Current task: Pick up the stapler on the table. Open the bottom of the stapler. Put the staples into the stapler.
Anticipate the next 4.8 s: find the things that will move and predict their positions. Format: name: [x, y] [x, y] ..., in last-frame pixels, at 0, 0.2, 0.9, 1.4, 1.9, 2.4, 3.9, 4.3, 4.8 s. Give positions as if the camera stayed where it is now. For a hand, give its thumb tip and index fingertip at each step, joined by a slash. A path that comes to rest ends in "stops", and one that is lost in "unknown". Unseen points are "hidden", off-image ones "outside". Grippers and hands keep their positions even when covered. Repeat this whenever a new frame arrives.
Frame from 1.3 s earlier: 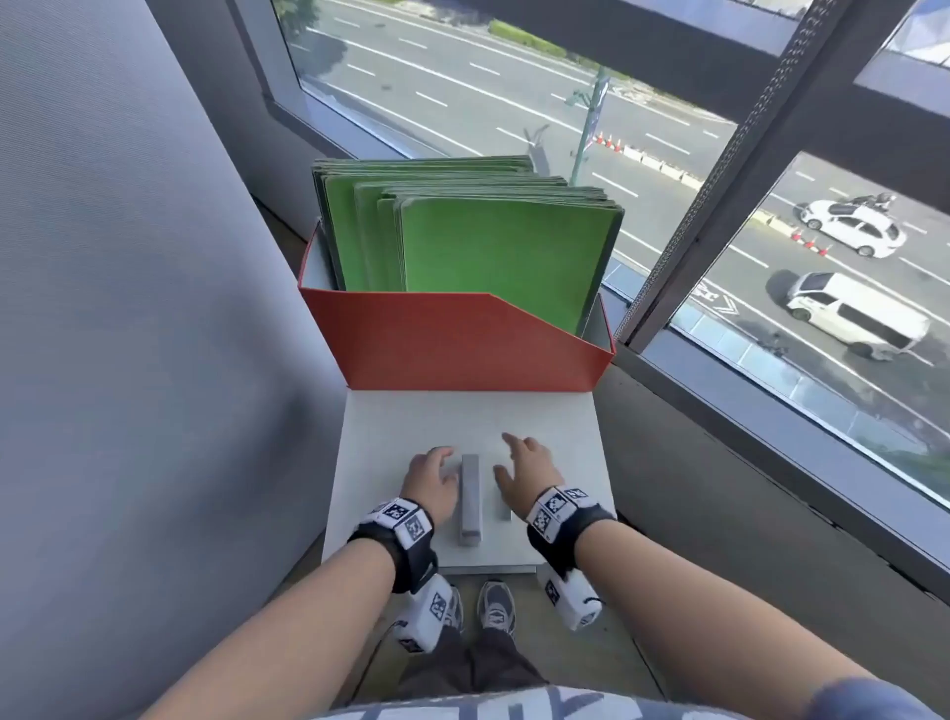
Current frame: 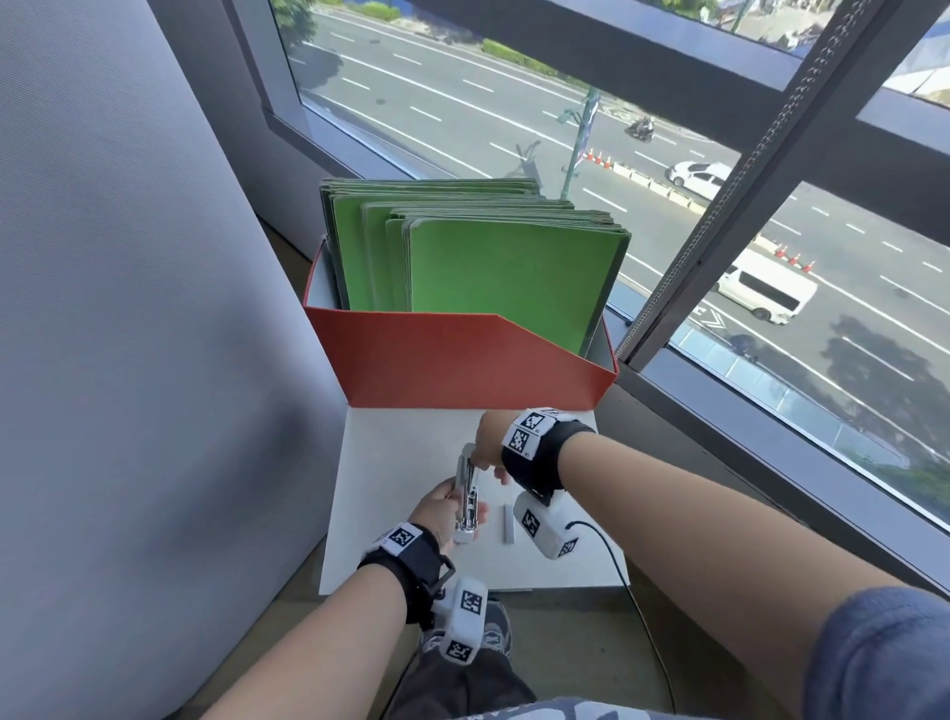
grey metal stapler: [466, 500] [464, 497] [474, 489] [485, 486] [475, 480] [472, 483] [469, 485] [480, 493] [475, 483]
strip of staples: [508, 524] [508, 524] [508, 524] [508, 524] [509, 511] [517, 499] [472, 507] hidden hidden
left hand: [458, 504]/[473, 486] [457, 505]/[470, 491] [450, 532]/[483, 508] [469, 464]/[488, 469] [458, 452]/[474, 466] [460, 458]/[475, 469] [465, 465]/[485, 486] [474, 488]/[483, 474] [471, 496]/[483, 504]
right hand: [479, 460]/[489, 472] [474, 434]/[484, 435] [464, 408]/[490, 422] [482, 400]/[492, 415] [500, 532]/[503, 492] [525, 498]/[519, 486] [476, 525]/[471, 508] [481, 426]/[496, 420] [476, 422]/[479, 404]

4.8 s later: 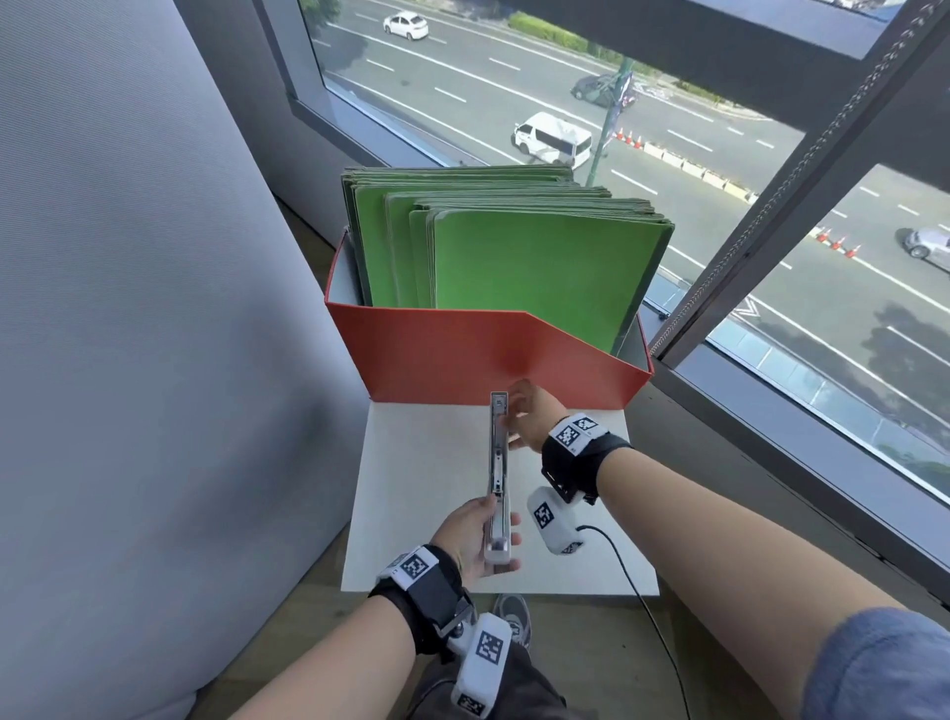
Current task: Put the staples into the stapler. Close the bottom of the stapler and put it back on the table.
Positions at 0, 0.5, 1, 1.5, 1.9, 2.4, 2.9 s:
grey metal stapler: [499, 485] [495, 487] [500, 490] [499, 496] [471, 459] [409, 445] [409, 443]
left hand: [494, 498]/[507, 508] [491, 480]/[503, 486] [502, 454]/[520, 474] [512, 493]/[514, 486] [479, 446]/[490, 454] [410, 440]/[423, 443] [414, 438]/[429, 436]
right hand: [501, 421]/[503, 403] [504, 443]/[506, 426] [508, 510]/[500, 480] [503, 519]/[502, 495] [477, 473]/[470, 459] [408, 460]/[404, 453] [410, 460]/[413, 445]

